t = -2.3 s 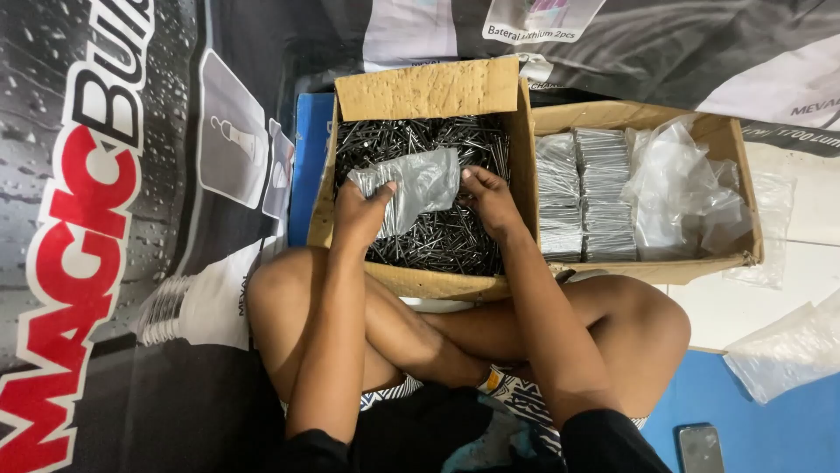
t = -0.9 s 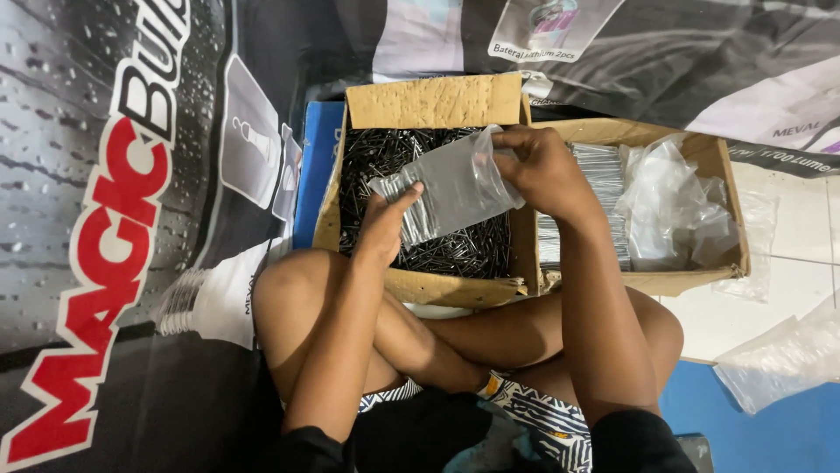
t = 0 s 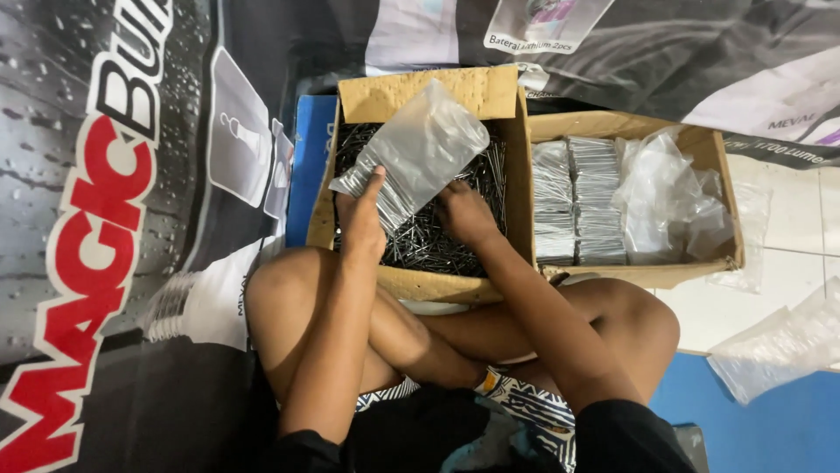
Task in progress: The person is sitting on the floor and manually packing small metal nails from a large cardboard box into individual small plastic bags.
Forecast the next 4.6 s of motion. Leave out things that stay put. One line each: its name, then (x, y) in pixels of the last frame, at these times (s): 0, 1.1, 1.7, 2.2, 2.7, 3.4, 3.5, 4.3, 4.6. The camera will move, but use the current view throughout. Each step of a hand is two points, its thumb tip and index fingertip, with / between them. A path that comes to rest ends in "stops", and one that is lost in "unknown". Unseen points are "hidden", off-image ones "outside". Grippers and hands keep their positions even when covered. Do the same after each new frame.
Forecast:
clear plastic bag partly filled with nails: (412, 155) (417, 162) (407, 169) (423, 190) (425, 199) (450, 182) (448, 179) (451, 210) (453, 215)
left hand: (388, 171)/(379, 171) (393, 174)/(382, 167) (386, 172)/(376, 174) (399, 187)/(385, 183) (403, 196)/(392, 192) (414, 188)/(411, 189) (415, 186)/(408, 184) (421, 215)/(425, 184) (424, 210)/(431, 195)
right hand: (439, 211)/(440, 197) (485, 167)/(489, 157) (520, 157)/(526, 151) (482, 168)/(486, 161) (470, 178)/(466, 177) (497, 149)/(481, 130) (494, 147)/(478, 127) (457, 192)/(447, 173) (465, 197)/(454, 172)

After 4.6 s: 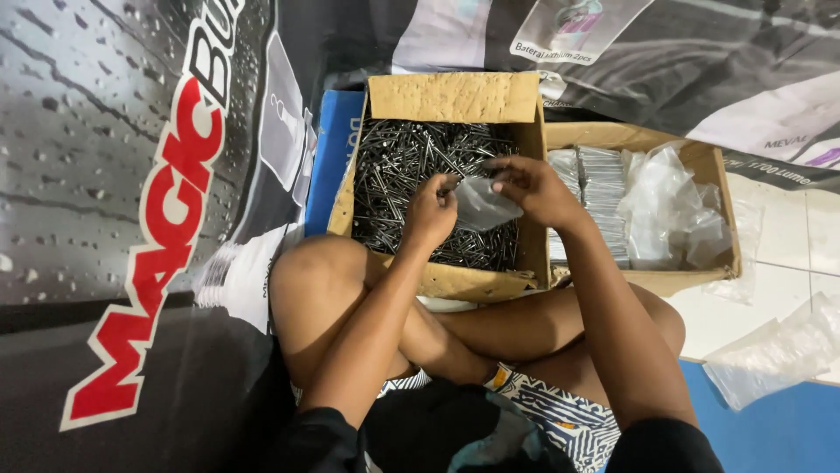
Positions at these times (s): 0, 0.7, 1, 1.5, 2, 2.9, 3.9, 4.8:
clear plastic bag partly filled with nails: (480, 205) (489, 222) (490, 225) (490, 227) (489, 230) (493, 236) (489, 239) (495, 234)
left hand: (452, 199)/(458, 185) (473, 215)/(465, 213) (477, 224)/(465, 231) (475, 233)/(468, 228) (468, 230)/(461, 234) (477, 242)/(475, 232) (469, 233)/(470, 221) (472, 235)/(483, 221)
right hand: (494, 188)/(483, 163) (506, 231)/(489, 190) (504, 242)/(518, 202) (518, 234)/(527, 235) (516, 251)/(522, 244) (525, 246)/(518, 239) (499, 268)/(517, 250) (518, 226)/(523, 217)

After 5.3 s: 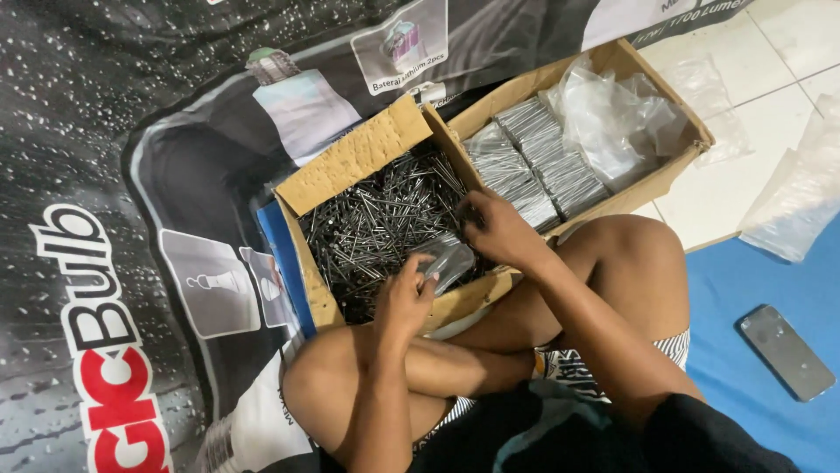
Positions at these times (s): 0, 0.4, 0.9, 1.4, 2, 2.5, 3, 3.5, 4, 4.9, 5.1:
left hand: (435, 283)/(435, 265) (453, 292)/(452, 271) (442, 276)/(436, 267) (441, 279)/(438, 275) (437, 277)/(434, 273) (437, 279)/(436, 274) (439, 281)/(438, 280) (449, 270)/(446, 267) (464, 261)/(460, 258) (434, 272)/(434, 269) (435, 277)/(433, 272)
right hand: (464, 230)/(460, 214) (416, 209)/(410, 197) (435, 202)/(436, 190) (487, 277)/(499, 268) (496, 247)/(500, 242) (479, 294)/(475, 272) (462, 299)/(475, 281) (461, 272)/(471, 270) (476, 259)/(478, 256) (462, 287)/(477, 264) (471, 281)/(479, 264)

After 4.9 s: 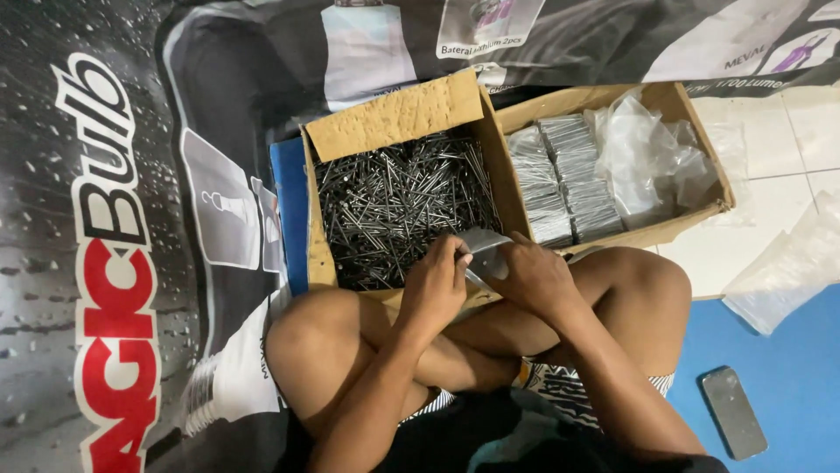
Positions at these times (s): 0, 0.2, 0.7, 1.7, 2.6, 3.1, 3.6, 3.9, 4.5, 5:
clear plastic bag partly filled with nails: (482, 252) (478, 254) (461, 247) (468, 265) (492, 213) (510, 187) (516, 198) (499, 207) (476, 213) (460, 217)
left hand: (467, 258)/(466, 255) (467, 263)/(465, 257) (473, 271)/(474, 265) (447, 278)/(445, 268) (445, 243)/(436, 205) (479, 257)/(461, 205) (485, 278)/(489, 224) (467, 262)/(475, 243) (428, 245)/(437, 225) (432, 240)/(425, 215)
right hand: (486, 281)/(503, 262) (495, 277)/(503, 262) (496, 258)/(498, 268) (492, 294)/(494, 290) (532, 228)/(501, 201) (586, 161)/(556, 133) (592, 193)/(552, 141) (588, 188)/(552, 138) (568, 191)/(539, 153) (541, 218)/(509, 184)

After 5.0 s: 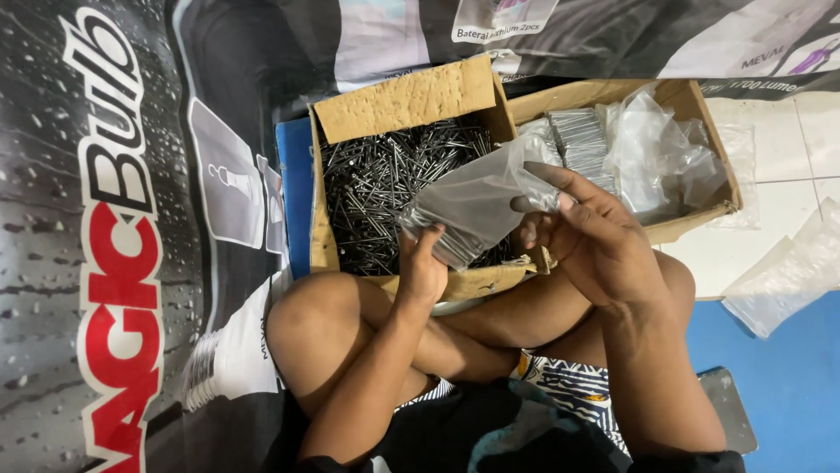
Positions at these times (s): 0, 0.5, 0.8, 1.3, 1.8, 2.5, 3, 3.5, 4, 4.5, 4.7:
clear plastic bag partly filled with nails: (475, 204) (466, 214) (476, 200) (483, 201) (480, 202) (470, 193) (456, 220) (456, 220) (486, 229) (478, 237) (479, 239)
left hand: (443, 227)/(437, 201) (429, 206)/(424, 195) (443, 206)/(434, 200) (438, 205)/(434, 201) (448, 206)/(440, 209) (442, 220)/(436, 213) (457, 210)/(429, 202) (442, 223)/(441, 220) (466, 240)/(464, 227) (462, 247)/(456, 241) (466, 250)/(460, 243)
right hand: (564, 205)/(530, 170) (543, 221)/(503, 200) (531, 225)/(527, 222) (548, 214)/(553, 221) (539, 215)/(543, 214) (507, 198)/(503, 205) (484, 239)/(475, 237) (484, 224)/(472, 226) (504, 242)/(489, 225) (503, 244)/(486, 235) (508, 247)/(493, 247)

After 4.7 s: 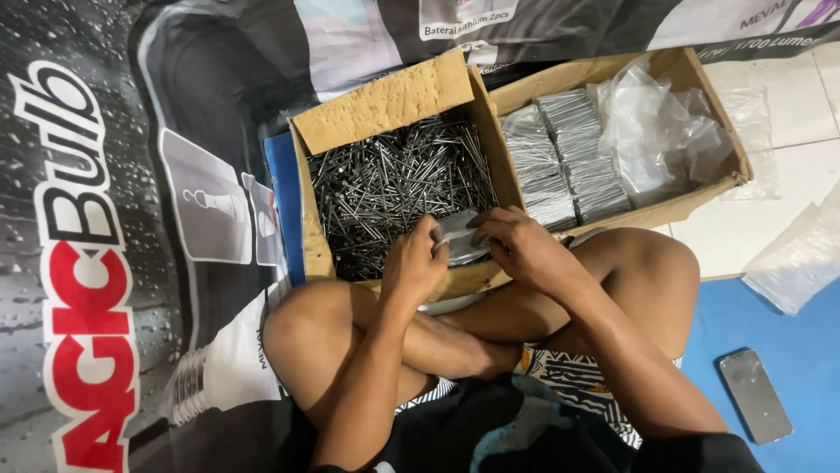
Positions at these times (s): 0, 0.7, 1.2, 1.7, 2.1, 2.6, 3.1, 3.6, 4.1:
left hand: (448, 249)/(443, 242) (448, 250)/(444, 240) (448, 253)/(443, 243) (444, 245)/(440, 236) (446, 247)/(444, 234) (443, 255)/(444, 233) (444, 264)/(444, 235) (436, 262)/(439, 241) (439, 256)/(442, 237)
right hand: (490, 242)/(474, 243) (499, 230)/(480, 205) (476, 168)/(471, 148) (463, 150)/(466, 122) (477, 248)/(471, 247) (483, 218)/(483, 219) (458, 201)/(448, 176) (454, 188)/(445, 187) (489, 217)/(492, 185)

